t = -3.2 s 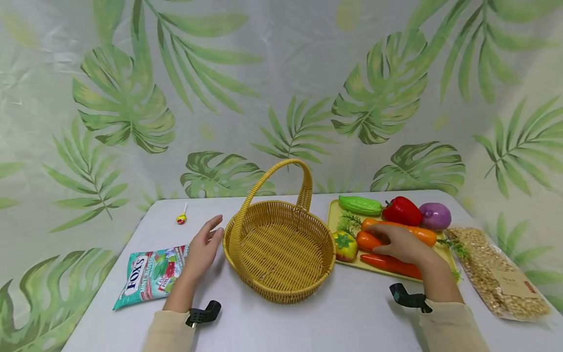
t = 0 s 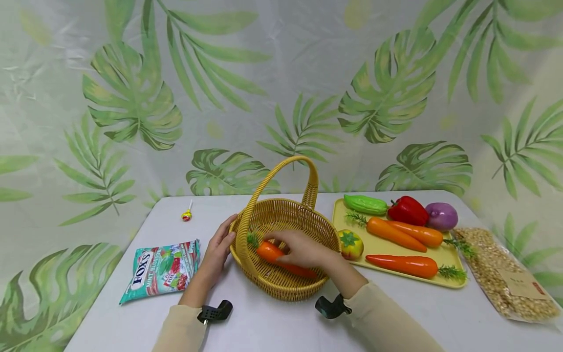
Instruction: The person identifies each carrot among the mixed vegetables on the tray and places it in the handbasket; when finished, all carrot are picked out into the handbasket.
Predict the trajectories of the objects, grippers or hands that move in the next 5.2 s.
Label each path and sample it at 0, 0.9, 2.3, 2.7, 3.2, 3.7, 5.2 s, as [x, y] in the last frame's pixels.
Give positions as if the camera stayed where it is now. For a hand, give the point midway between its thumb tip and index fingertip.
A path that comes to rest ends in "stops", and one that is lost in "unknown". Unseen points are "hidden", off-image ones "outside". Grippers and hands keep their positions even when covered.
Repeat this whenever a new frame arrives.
orange carrot with green top: [406, 265] [406, 265] [406, 265] [406, 265] [404, 265] [401, 261] [316, 225]
right hand: [274, 249] [299, 230] [375, 240] [387, 253] [392, 260] [391, 256] [310, 219]

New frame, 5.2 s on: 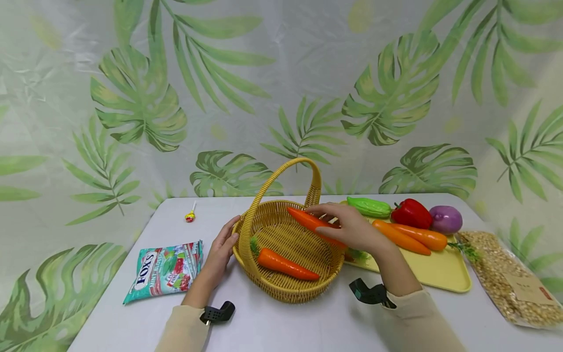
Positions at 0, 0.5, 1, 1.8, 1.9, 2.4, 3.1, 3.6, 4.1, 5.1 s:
orange carrot with green top: [318, 226] [295, 234] [288, 246] [284, 255] stops
light orange carrot with green top: [399, 238] [399, 238] [399, 238] [399, 238] [399, 238] [399, 238] [399, 238] [399, 238] [387, 232] [387, 238]
right hand: [313, 221] [291, 226] [282, 237] [284, 246] [288, 241] [317, 220] [354, 215] [373, 220] [377, 231] [380, 231]

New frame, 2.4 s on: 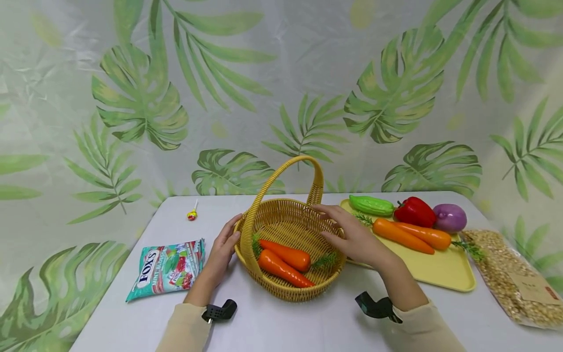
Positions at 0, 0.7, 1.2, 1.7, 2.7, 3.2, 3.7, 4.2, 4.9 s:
light orange carrot with green top: [401, 236] [401, 236] [401, 236] [391, 232] [391, 237] [384, 226] [364, 223] [339, 224] [312, 233]
right hand: [319, 219] [356, 214] [376, 218] [380, 230] [383, 230] [377, 220] [358, 218] [336, 222] [313, 229]

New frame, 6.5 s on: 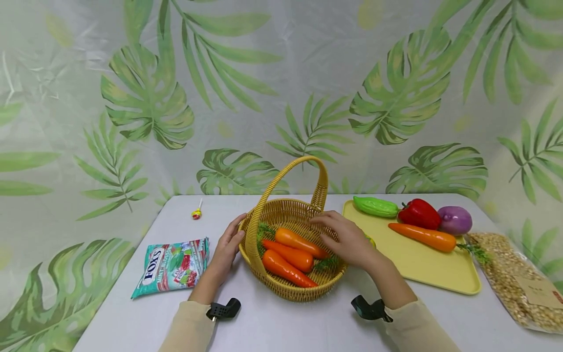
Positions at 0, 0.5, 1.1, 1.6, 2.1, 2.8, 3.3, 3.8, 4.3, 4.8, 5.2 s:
light orange carrot with green top: [427, 237] [427, 237] [427, 237] [427, 237] [427, 237] [414, 233] [410, 236] [400, 243] [386, 224] [367, 217] [338, 220]
right hand: [317, 228] [334, 220] [365, 214] [386, 216] [400, 219] [408, 225] [404, 234] [394, 237] [384, 222] [366, 216] [338, 220]

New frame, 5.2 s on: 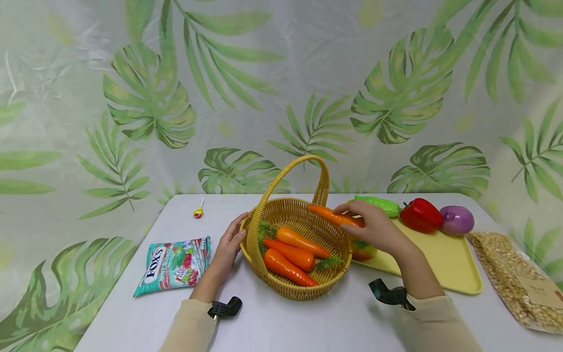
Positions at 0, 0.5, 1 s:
light orange carrot with green top: [340, 218] [312, 221] [308, 233]
right hand: [339, 219] [311, 222] [301, 222]

